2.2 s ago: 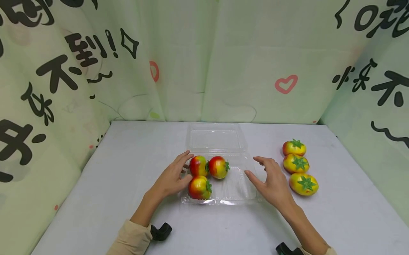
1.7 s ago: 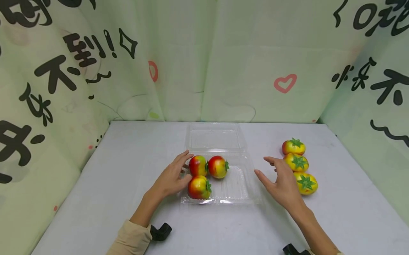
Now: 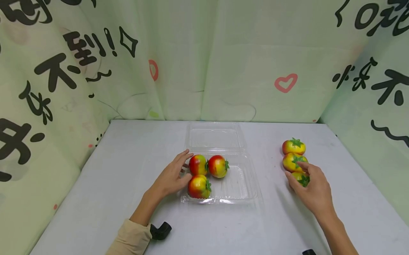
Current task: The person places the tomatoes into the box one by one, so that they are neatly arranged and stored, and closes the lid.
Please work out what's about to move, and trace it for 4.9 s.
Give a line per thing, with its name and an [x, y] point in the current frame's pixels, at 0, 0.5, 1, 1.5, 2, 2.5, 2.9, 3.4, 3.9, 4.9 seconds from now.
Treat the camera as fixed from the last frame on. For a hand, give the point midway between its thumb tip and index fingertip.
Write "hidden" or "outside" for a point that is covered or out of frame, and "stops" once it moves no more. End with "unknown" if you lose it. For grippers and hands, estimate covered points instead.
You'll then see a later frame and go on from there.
red and yellow tomato: [303, 181] [306, 182] [311, 182] [312, 182] [308, 179] [301, 175] [294, 172] [287, 170] [282, 168] [271, 165]
right hand: [297, 169] [303, 172] [309, 177] [310, 178] [306, 176] [300, 172] [294, 169] [287, 167] [282, 166] [272, 162]

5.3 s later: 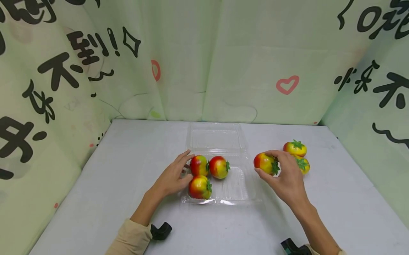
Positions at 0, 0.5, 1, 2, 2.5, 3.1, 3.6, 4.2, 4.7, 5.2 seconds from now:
red and yellow tomato: [266, 164] [261, 164] [256, 166] [241, 169] [237, 172] [231, 175] [226, 179] [222, 183] [221, 186] [222, 186]
right hand: [266, 162] [260, 164] [256, 164] [242, 168] [237, 171] [231, 174] [227, 176] [224, 180] [222, 181] [222, 184]

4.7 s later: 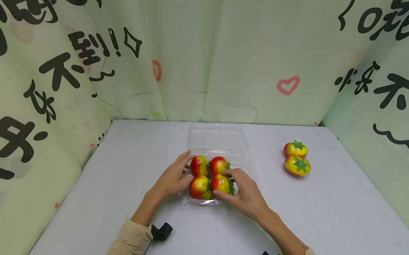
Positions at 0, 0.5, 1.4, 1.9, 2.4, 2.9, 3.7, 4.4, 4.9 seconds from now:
right hand: [223, 182] [223, 184] [232, 179] [240, 173] [249, 169] [255, 166] [264, 163] [274, 159] [280, 157]

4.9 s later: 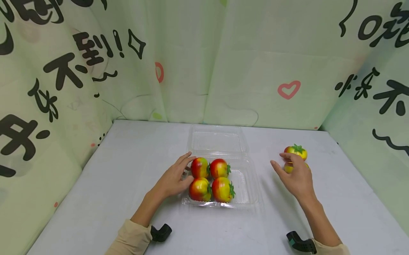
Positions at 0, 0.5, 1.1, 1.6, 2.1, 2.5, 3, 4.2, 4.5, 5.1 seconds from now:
red and yellow tomato: [294, 168] [294, 168] [294, 168] [298, 168] [302, 169] [304, 169] [299, 168] [288, 163] [285, 163] [279, 162]
right hand: [280, 160] [287, 159] [292, 161] [297, 162] [301, 166] [304, 167] [300, 166] [289, 162] [286, 162] [280, 162]

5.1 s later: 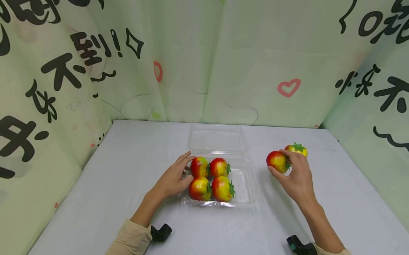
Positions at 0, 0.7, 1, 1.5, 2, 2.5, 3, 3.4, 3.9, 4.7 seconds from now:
red and yellow tomato: [278, 161] [270, 161] [265, 161] [260, 162] [254, 162] [249, 164] [242, 167] [240, 169] stops
right hand: [280, 160] [271, 160] [267, 161] [261, 161] [255, 162] [250, 164] [244, 166] [241, 167] [242, 167] [256, 166]

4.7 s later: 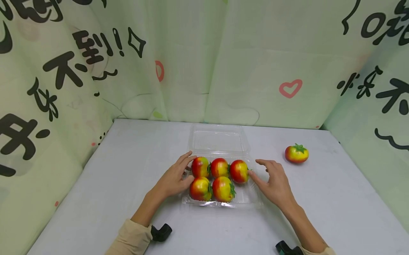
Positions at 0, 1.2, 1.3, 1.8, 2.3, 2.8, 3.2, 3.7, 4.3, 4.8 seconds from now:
right hand: [257, 167] [271, 161] [272, 161] [276, 158] [282, 152] [288, 150] [291, 149] [293, 148] [300, 152] [301, 152]

